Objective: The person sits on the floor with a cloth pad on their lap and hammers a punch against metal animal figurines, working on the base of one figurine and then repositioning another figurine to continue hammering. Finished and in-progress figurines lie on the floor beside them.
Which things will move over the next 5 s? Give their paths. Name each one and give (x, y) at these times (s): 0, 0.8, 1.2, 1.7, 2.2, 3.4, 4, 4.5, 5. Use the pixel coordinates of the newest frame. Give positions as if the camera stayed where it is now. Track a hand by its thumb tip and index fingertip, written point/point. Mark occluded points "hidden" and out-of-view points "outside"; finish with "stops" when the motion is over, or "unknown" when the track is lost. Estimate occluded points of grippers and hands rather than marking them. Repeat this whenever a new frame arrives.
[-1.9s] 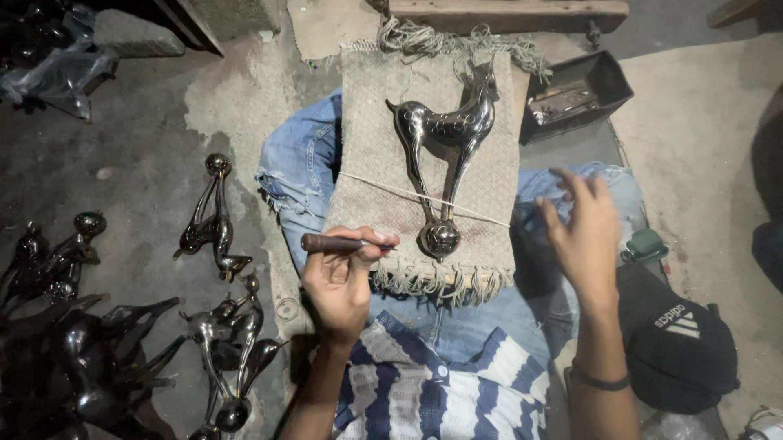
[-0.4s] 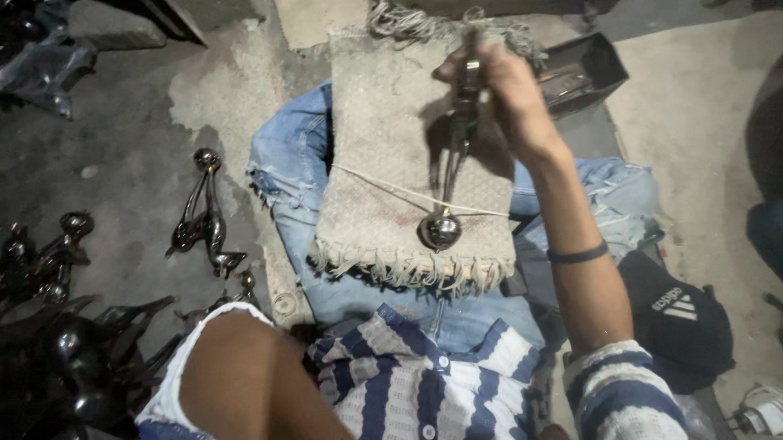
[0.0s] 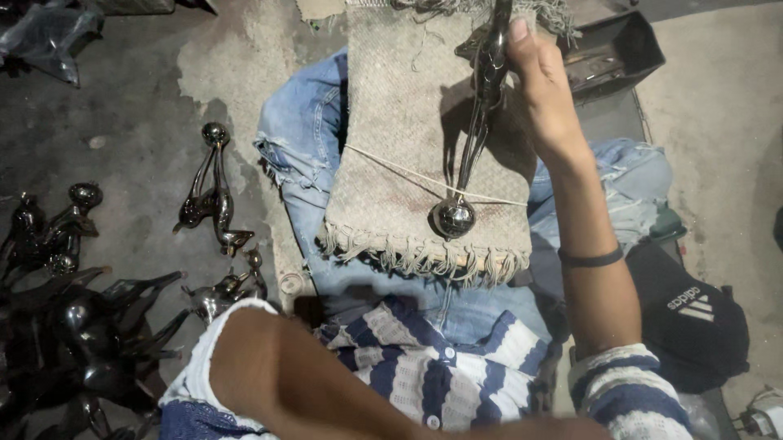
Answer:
brown metal punch: hidden (497, 357) (494, 352) (348, 188) (371, 207) (371, 205) (483, 212) (511, 226) (514, 238)
flat wooden mallet stick: hidden hidden hidden hidden hidden hidden (629, 181) (643, 223) (625, 247)
right hand: (523, 28)/(486, 69) (585, 154)/(574, 150) (529, 181)/(535, 161) (523, 181)/(532, 161) (524, 181)/(532, 161) (518, 193)/(526, 170) (583, 207)/(623, 178) (607, 242)/(653, 203) (602, 247)/(667, 214)

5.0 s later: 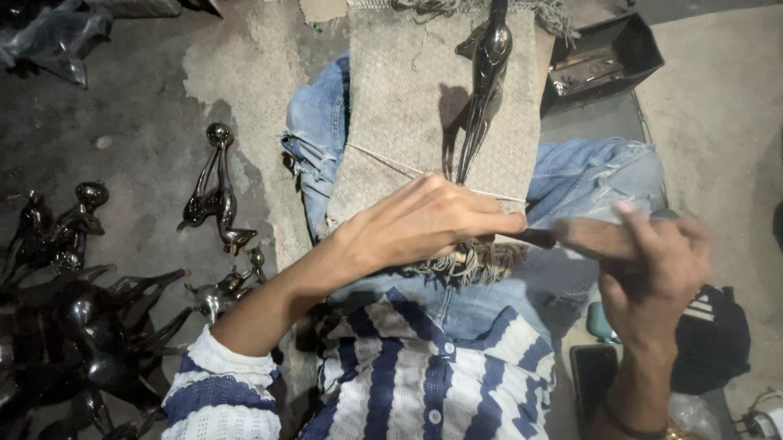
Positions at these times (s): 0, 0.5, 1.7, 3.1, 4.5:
brown metal punch: (514, 233) (509, 236) (499, 225) (458, 198) (441, 200)
flat wooden mallet stick: (624, 242) (611, 251) (677, 241) (632, 206) (647, 119)
left hand: (469, 206)/(529, 224) (464, 212)/(521, 224) (450, 216)/(498, 216) (464, 207)/(473, 195) (442, 202)/(450, 192)
right hand: (601, 242)/(665, 208) (601, 263)/(620, 227) (649, 252)/(694, 188) (592, 221)/(612, 191) (557, 139)/(544, 85)

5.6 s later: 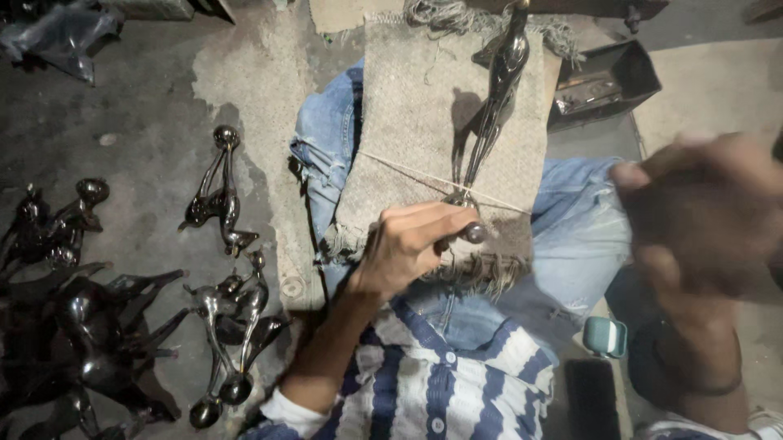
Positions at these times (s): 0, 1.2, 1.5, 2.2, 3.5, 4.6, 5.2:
dark metal deer figurine with ball base: (497, 100) (477, 123) stops
brown metal punch: (465, 232) (387, 227) (444, 203) (536, 216) (529, 225) (520, 223) (506, 222)
flat wooden mallet stick: (697, 208) (584, 56) (671, 120) (599, 241) (604, 265) (601, 262) (562, 270)
left hand: (467, 227)/(476, 215) (412, 228)/(417, 229) (457, 218)/(466, 201) (500, 214)/(559, 200) (504, 229)/(551, 216) (495, 199)/(545, 208) (468, 202)/(517, 203)
right hand: (607, 193)/(564, 154) (534, 63)/(590, 6) (589, 164)/(653, 124) (552, 261)/(571, 247) (551, 285)/(605, 265) (571, 283)/(635, 256) (559, 287)/(604, 254)

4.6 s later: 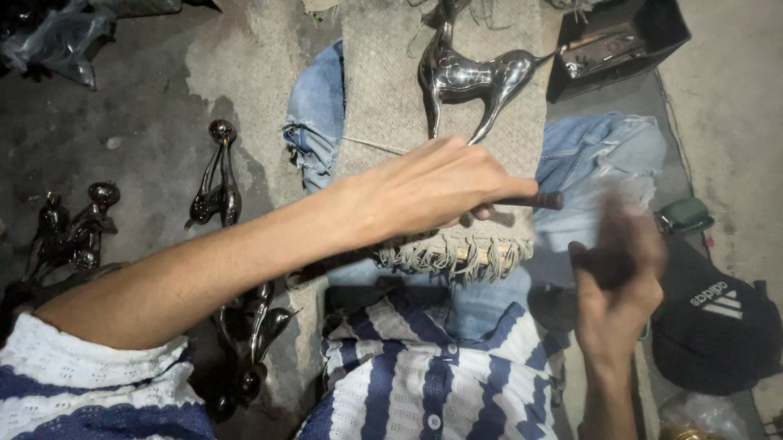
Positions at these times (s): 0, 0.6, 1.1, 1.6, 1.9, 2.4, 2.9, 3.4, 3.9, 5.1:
brown metal punch: (519, 200) (502, 201) (497, 193) (494, 204) (493, 209) (482, 149) (498, 181) (483, 179) (447, 171) (422, 137)
flat wooden mallet stick: (617, 238) (571, 249) (611, 230) (628, 251) (561, 256) (633, 224) (637, 207) (626, 198) (672, 161) (658, 226)
left hand: (490, 177)/(546, 183) (460, 181)/(512, 180) (458, 176)/(505, 181) (469, 203)/(517, 191) (473, 203)/(516, 193) (467, 181)/(499, 130) (453, 185)/(508, 162) (437, 166)/(497, 164) (415, 169)/(448, 160) (430, 144)/(444, 139)
right hand: (582, 262)/(655, 229) (569, 267)/(618, 230) (561, 262)/(624, 226) (552, 269)/(631, 242) (552, 275)/(598, 233) (575, 233)/(633, 210) (588, 221)/(631, 198) (603, 216)/(641, 159) (586, 172)/(588, 122) (583, 220)/(628, 190)

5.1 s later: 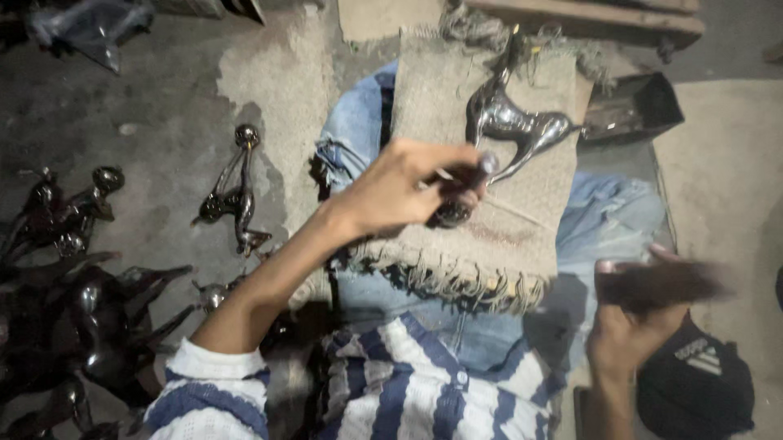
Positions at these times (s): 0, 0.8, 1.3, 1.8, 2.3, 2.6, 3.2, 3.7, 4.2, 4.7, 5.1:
brown metal punch: (467, 178) (492, 187) (488, 193) (489, 189) (482, 174) (471, 171) (484, 179) (484, 182) (473, 196) (443, 158) (449, 162)
flat wooden mallet stick: (661, 284) (608, 175) (675, 205) (597, 208) (682, 139) (565, 137) (660, 94) (576, 151) (664, 171) (635, 129) (589, 92)
left hand: (474, 185)/(488, 183) (458, 183)/(499, 179) (459, 191)/(496, 183) (462, 194)/(494, 181) (463, 187)/(487, 168) (456, 189)/(473, 166) (456, 192)/(486, 170) (464, 195)/(489, 179) (444, 196)/(477, 187) (447, 177)/(455, 164) (449, 178)/(461, 169)
right hand: (595, 271)/(637, 250) (622, 195)/(660, 156) (636, 209)/(674, 176) (628, 230)/(639, 182) (632, 160)/(652, 122) (610, 147)/(605, 90) (636, 127)/(639, 100) (630, 150)/(620, 127) (625, 191)/(609, 153) (601, 160)/(634, 127) (609, 119)/(616, 59)

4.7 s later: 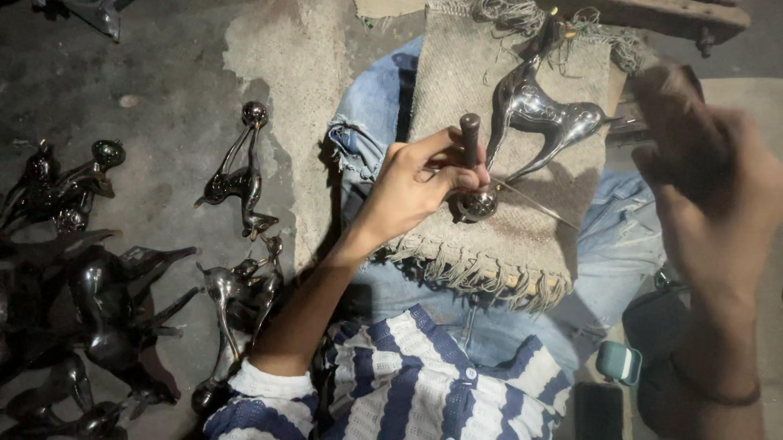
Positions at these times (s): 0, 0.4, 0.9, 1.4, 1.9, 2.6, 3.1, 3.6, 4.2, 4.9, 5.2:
dark metal deer figurine with ball base: (533, 122) (533, 122) (533, 122) (533, 122) (533, 122) (533, 122) (533, 122) (533, 122) (551, 97) stops
brown metal punch: (471, 149) (478, 154) (485, 162) (464, 157) (459, 156) (475, 175) (403, 216) (446, 247) (451, 263) (448, 259) (439, 228)
flat wooden mallet stick: (683, 128) (642, 87) (586, 99) (669, 49) (579, 46) (582, 130) (636, 196) (590, 57) (627, 22) (643, 50) (674, 201)
left hand: (473, 170)/(483, 156) (477, 170)/(489, 161) (474, 172)/(490, 160) (467, 170)/(473, 163) (465, 174)/(469, 167) (463, 187)/(480, 171) (424, 220)/(429, 220) (466, 255)/(469, 257) (472, 271)/(475, 276) (465, 265)/(470, 272) (459, 242)/(465, 240)
right hand: (641, 160)/(682, 126) (661, 117)/(680, 52) (630, 109)/(613, 53) (622, 106)/(611, 40) (630, 93)/(612, 45) (620, 136)/(607, 65) (607, 223)/(654, 185) (563, 37)/outside outside (643, 52)/(668, 26) (658, 183)/(666, 172)

